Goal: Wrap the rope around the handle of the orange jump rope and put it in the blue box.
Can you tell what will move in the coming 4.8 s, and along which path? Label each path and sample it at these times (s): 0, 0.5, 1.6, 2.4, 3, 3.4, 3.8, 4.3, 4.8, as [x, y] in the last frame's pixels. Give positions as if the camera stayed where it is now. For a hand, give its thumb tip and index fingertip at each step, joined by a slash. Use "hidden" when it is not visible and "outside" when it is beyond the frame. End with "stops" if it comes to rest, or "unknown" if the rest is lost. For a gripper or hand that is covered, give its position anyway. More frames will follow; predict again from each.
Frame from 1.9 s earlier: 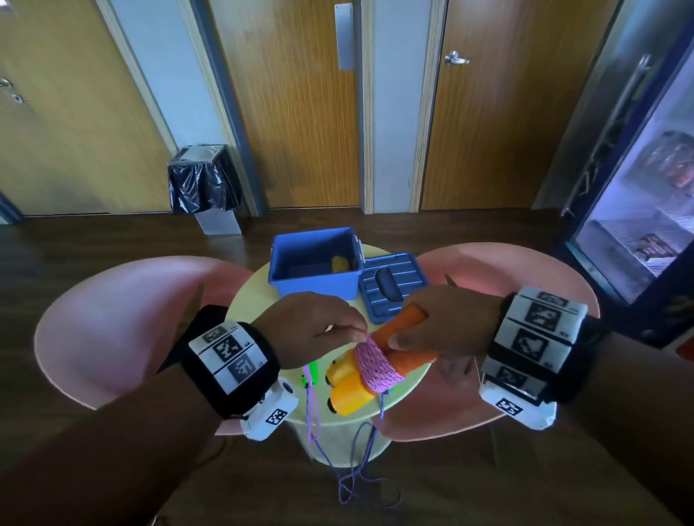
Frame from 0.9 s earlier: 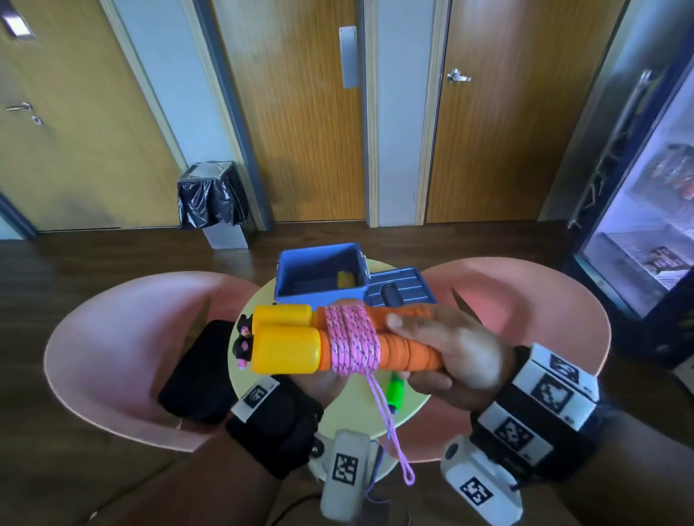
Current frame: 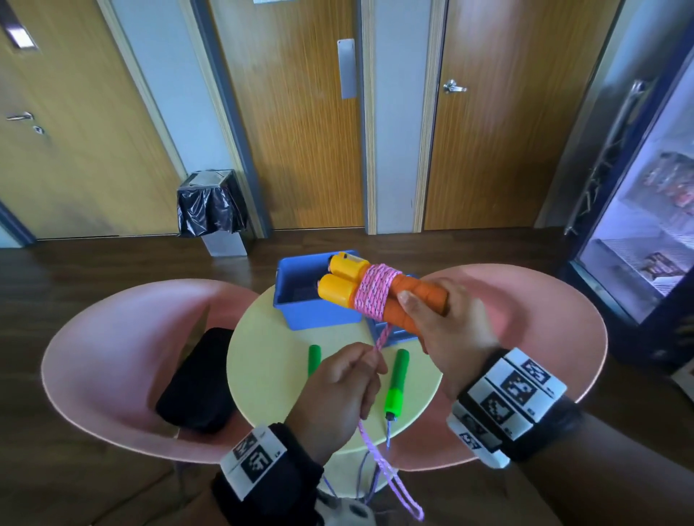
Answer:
orange-handled jump rope with pink cord: [376, 292] [379, 372] [377, 378] [366, 318] [385, 389] [397, 402] [385, 374] [355, 327] [383, 307]
left hand: [372, 355]/[383, 376] [374, 363]/[372, 353] [368, 314]/[365, 283] [384, 355]/[402, 380] [379, 380]/[382, 376] [383, 352]/[386, 358] [388, 361]/[394, 347] [381, 349]/[377, 368] [390, 360]/[395, 383]
right hand: [403, 287]/[412, 299] [389, 353]/[407, 353] [406, 346]/[414, 384] [400, 302]/[407, 336] [389, 366]/[408, 347] [394, 357]/[411, 352] [410, 323]/[415, 334] [401, 295]/[399, 318] [413, 290]/[428, 291]

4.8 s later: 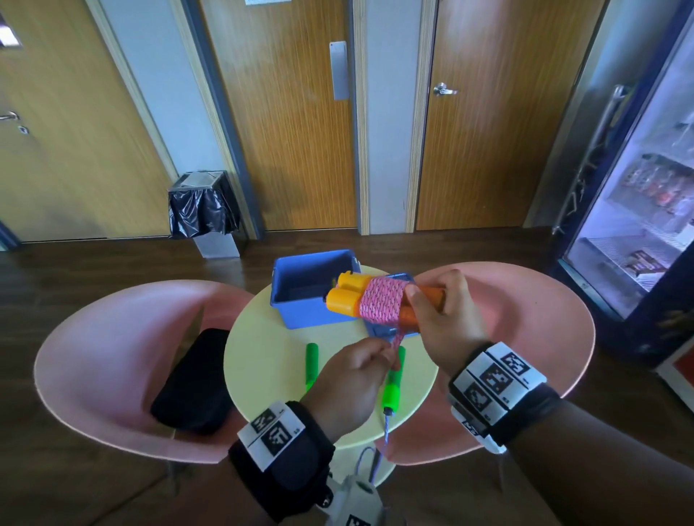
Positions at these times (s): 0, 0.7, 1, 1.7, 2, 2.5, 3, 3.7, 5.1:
orange-handled jump rope with pink cord: [383, 300] [391, 369] [385, 321] [395, 374] [387, 350] [412, 330] [420, 324] [424, 329] [263, 270]
left hand: [390, 351]/[396, 373] [397, 357]/[395, 356] [419, 373]/[399, 383] [395, 347]/[393, 350] [384, 316]/[371, 336] [378, 309]/[384, 333] [383, 305]/[373, 334] [400, 288]/[399, 314] [266, 239]/[266, 240]
right hand: [411, 284]/[425, 285] [390, 328]/[411, 328] [403, 294]/[419, 294] [390, 333]/[404, 331] [387, 319]/[394, 318] [412, 315]/[400, 309] [423, 306]/[397, 313] [427, 295]/[389, 328] [270, 235]/[265, 250]

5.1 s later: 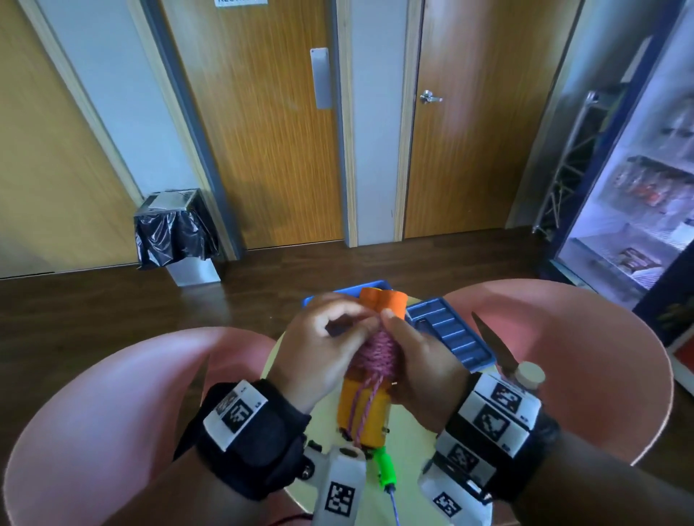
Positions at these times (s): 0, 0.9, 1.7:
orange-handled jump rope with pink cord: [375, 358] [440, 326] [558, 326]
left hand: [378, 318]/[377, 317] [434, 298]/[436, 290] [568, 292]/[566, 289]
right hand: [377, 308]/[357, 323] [431, 291]/[413, 299] [541, 276]/[527, 286]

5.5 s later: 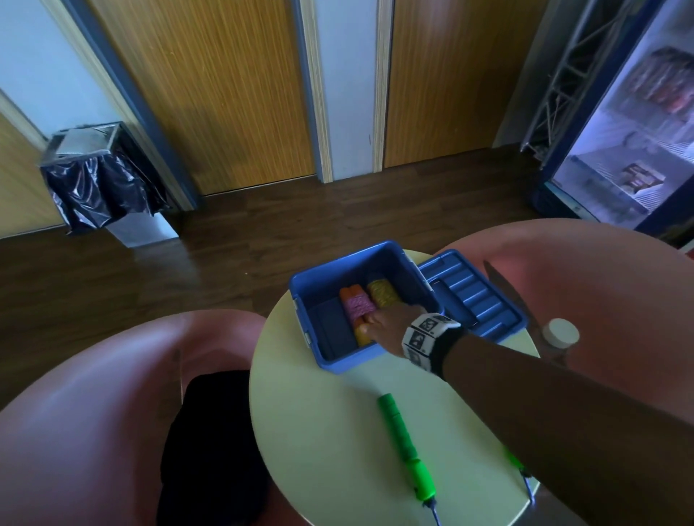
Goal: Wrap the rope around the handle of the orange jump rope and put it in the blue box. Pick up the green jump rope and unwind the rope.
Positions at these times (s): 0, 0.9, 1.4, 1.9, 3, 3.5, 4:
green-handled jump rope with purple cord: [408, 450] hidden hidden hidden [625, 422] [601, 446] [386, 478]

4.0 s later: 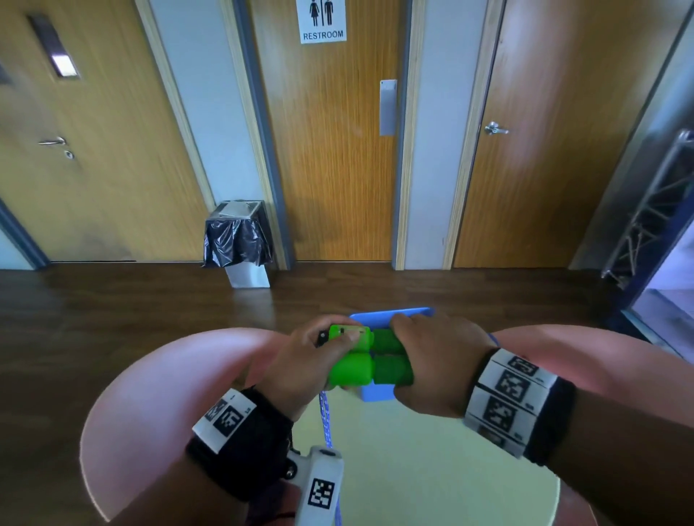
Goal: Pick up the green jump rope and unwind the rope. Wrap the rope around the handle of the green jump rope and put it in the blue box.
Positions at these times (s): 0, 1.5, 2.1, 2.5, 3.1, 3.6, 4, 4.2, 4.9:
green-handled jump rope with purple cord: [371, 356] [381, 311] [353, 394] [348, 420] [334, 328] [359, 319] [343, 388] [347, 391] [355, 373]
left hand: [355, 328]/[360, 327] [317, 371]/[306, 388] [346, 344]/[331, 343] [348, 362]/[350, 365] [338, 349]/[339, 365] [360, 377]/[351, 394] [356, 369]/[351, 357] [354, 364]/[348, 359] [337, 311]/[334, 316]
right hand: [394, 378]/[401, 341] [387, 348]/[395, 341] [388, 408]/[376, 367] [375, 428]/[364, 381] [326, 360]/[344, 343] [376, 345]/[387, 314] [385, 386]/[376, 366] [391, 393]/[376, 369] [393, 387]/[388, 361]

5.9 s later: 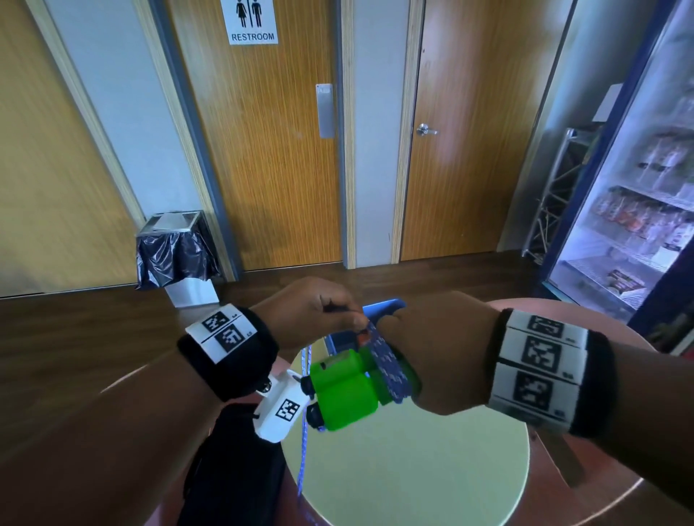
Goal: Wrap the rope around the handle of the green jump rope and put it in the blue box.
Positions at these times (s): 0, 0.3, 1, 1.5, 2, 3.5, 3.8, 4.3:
green-handled jump rope with purple cord: [374, 376] [375, 351] [458, 297] [497, 297] [490, 315] [509, 298] [499, 269] [504, 344]
left hand: [365, 320]/[362, 329] [388, 332]/[387, 323] [466, 322]/[503, 330] [529, 304]/[513, 338] [510, 339]/[502, 352] [521, 310]/[533, 315] [528, 314]/[544, 334] [512, 323]/[504, 327]
right hand: [402, 376]/[393, 350] [394, 374]/[390, 325] [468, 324]/[469, 283] [518, 337]/[507, 322] [509, 334]/[498, 317] [547, 317]/[549, 294] [523, 290]/[517, 269] [523, 339]/[514, 330]

